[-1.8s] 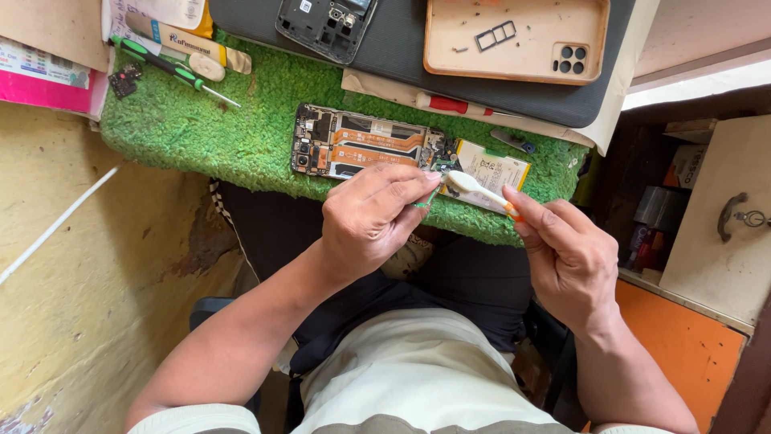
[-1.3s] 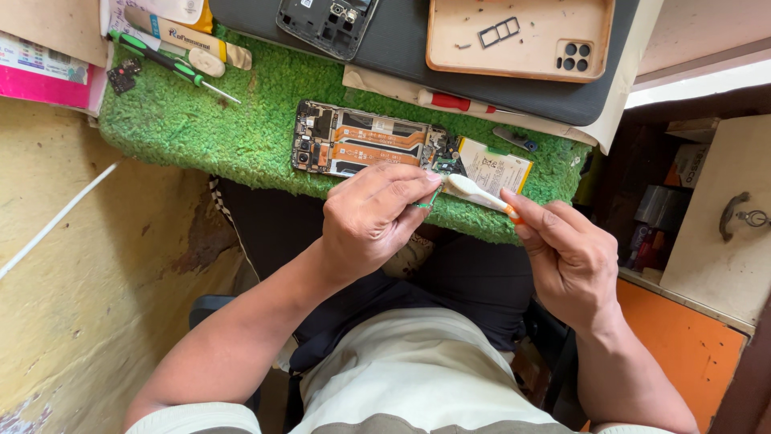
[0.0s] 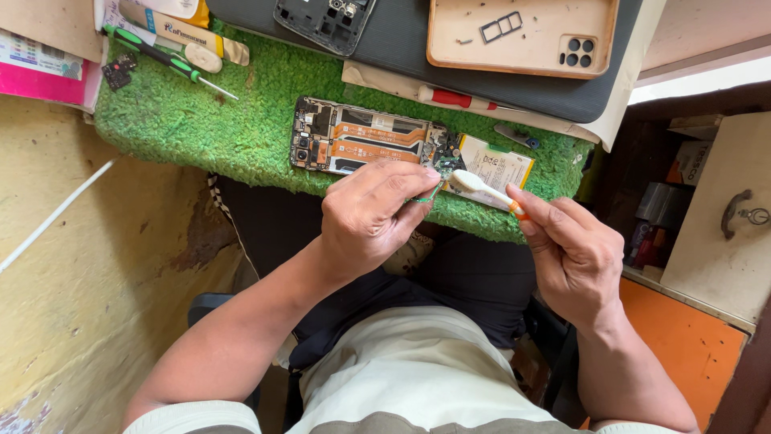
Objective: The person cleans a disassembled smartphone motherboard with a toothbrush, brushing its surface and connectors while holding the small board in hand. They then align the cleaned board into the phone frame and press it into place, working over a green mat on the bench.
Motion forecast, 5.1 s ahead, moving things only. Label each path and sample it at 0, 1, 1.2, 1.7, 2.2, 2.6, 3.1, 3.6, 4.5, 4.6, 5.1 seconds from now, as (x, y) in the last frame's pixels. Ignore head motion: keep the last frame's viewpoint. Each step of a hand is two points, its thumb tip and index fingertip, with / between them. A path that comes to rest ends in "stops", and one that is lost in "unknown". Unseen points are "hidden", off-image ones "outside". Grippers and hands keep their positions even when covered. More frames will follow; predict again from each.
orange and white toothbrush: (517, 210) (500, 209) (502, 210) (503, 210) (510, 208) (534, 219) (531, 227) (523, 225) stops
small green circuit board: (437, 182) (434, 185) (433, 185) (435, 184) (435, 187) (444, 193) (440, 205) (441, 188) stops
left hand: (430, 195)/(430, 178) (429, 193)/(425, 179) (429, 196)/(425, 181) (428, 198)/(427, 181) (430, 197)/(430, 183) (434, 200)/(433, 188) (431, 202)/(430, 195) (423, 208)/(437, 189) (425, 211)/(439, 191) (426, 212)/(440, 192) (434, 213)/(440, 196)
right hand: (521, 216)/(514, 186) (504, 218)/(499, 188) (503, 218)/(499, 191) (504, 220)/(498, 191) (511, 215)/(510, 187) (527, 221)/(535, 192) (529, 229)/(533, 200) (526, 230)/(524, 200) stops

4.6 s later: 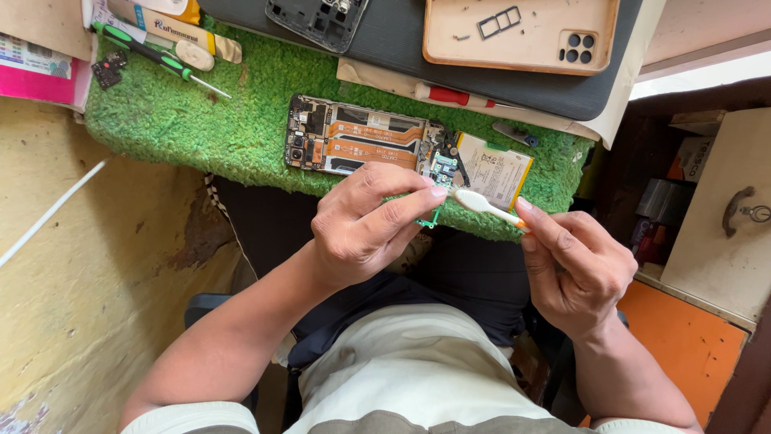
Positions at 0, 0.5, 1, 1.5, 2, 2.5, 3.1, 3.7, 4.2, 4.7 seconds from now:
orange and white toothbrush: (522, 225) (522, 225) (524, 220) (525, 220) (520, 218) (514, 224) (494, 229) (512, 210) (553, 265) (556, 292)
small green circuit board: (440, 186) (442, 189) (442, 188) (443, 185) (443, 189) (443, 187) (444, 185) (437, 195) (472, 263) (484, 276)
left hand: (425, 210)/(439, 191) (433, 212)/(439, 194) (434, 210)/(440, 192) (427, 209)/(442, 192) (435, 208)/(436, 194) (434, 207)/(434, 193) (429, 205)/(429, 189) (432, 202)/(429, 192) (468, 268)/(468, 255) (475, 280)/(476, 262)
right hand: (525, 225)/(526, 201) (524, 225)/(525, 202) (529, 221)/(526, 196) (530, 220)/(527, 195) (526, 220)/(524, 194) (520, 221)/(517, 198) (509, 225)/(503, 200) (517, 211)/(517, 188) (490, 266)/(499, 246) (487, 287)/(500, 267)

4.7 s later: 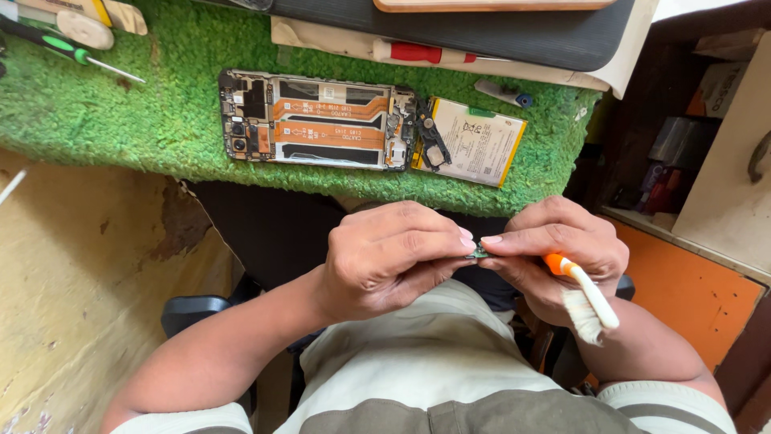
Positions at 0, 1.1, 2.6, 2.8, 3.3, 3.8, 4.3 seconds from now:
orange and white toothbrush: (557, 263) (563, 271) (537, 232) (548, 215) (540, 208) (508, 183) (490, 154)
small green circuit board: (477, 252) (480, 256) (447, 228) (452, 242) (443, 220) (435, 163) (431, 128)
left hand: (467, 259)/(466, 242) (462, 264)/(460, 245) (422, 249)/(428, 230) (425, 257)/(432, 239) (418, 226)/(425, 215) (416, 184)/(423, 177) (416, 154)/(421, 148)
right hand: (483, 260)/(495, 240) (502, 267)/(503, 247) (532, 234)/(519, 194) (542, 222)/(542, 192) (532, 201)/(531, 176) (517, 178)/(517, 147) (520, 157)/(513, 127)

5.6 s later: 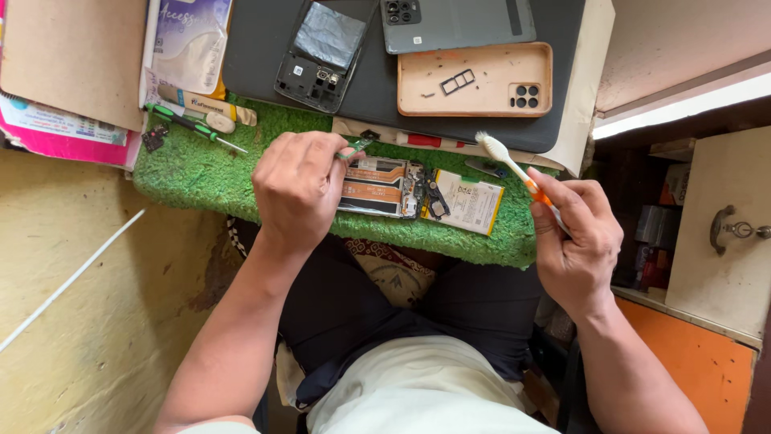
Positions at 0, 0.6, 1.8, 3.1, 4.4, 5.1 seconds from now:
orange and white toothbrush: (536, 190) (536, 197) (504, 213) (477, 242) (475, 220) (477, 226)
left hand: (346, 149)/(339, 148) (315, 152)/(324, 102) (401, 239)/(410, 180) (397, 245)/(407, 211) (398, 240)/(408, 198) (399, 242)/(403, 200)
right hand: (535, 202)/(534, 174) (534, 205)/(534, 177) (514, 222)/(506, 196) (508, 247)/(478, 232) (499, 230)/(477, 211) (499, 239)/(478, 220)

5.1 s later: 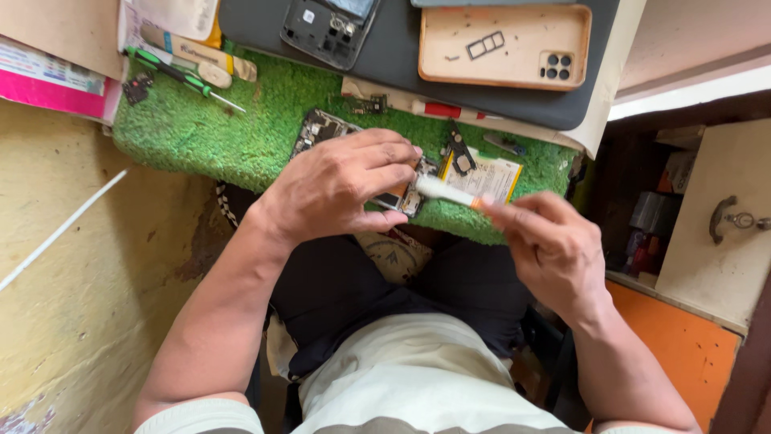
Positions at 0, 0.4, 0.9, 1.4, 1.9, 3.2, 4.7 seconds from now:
orange and white toothbrush: (481, 205) (482, 205) (485, 206) (477, 219) (477, 225) (482, 228) (498, 213)
left hand: (400, 217)/(408, 174) (399, 219)/(411, 171) (401, 218)/(410, 172) (399, 218)/(410, 168) (399, 219)/(412, 169) (403, 217)/(421, 156) (402, 213)/(421, 155)
right hand: (501, 220)/(483, 198) (504, 223)/(484, 202) (510, 227)/(484, 207) (505, 230)/(481, 209) (507, 234)/(482, 215) (510, 239)/(488, 217) (519, 230)/(505, 206)

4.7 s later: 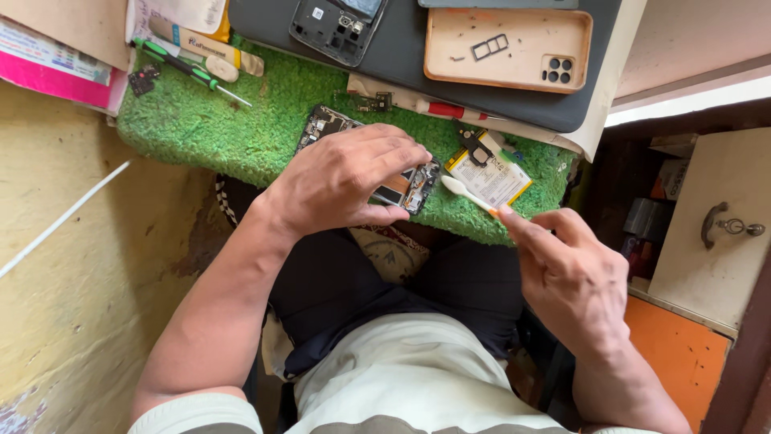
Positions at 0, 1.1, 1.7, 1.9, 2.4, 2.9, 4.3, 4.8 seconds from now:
orange and white toothbrush: (498, 213) (468, 147) stops
small green circuit board: (369, 101) (369, 101) (366, 101) (357, 99) (431, 165) (468, 215) (440, 188) (452, 187)
left hand: (402, 212)/(422, 155) (361, 116)/(344, 104) (345, 98)/(336, 77) (346, 103)/(338, 90) (417, 189)/(410, 166) (443, 237)/(429, 221) (406, 188)/(407, 176) (406, 179)/(406, 169)
right hand: (516, 232)/(504, 208) (492, 185)/(491, 171) (478, 194)/(490, 190) (480, 195)/(492, 191) (474, 206)/(500, 182) (445, 230)/(491, 173) (440, 226)/(438, 208) (438, 220)/(445, 210)

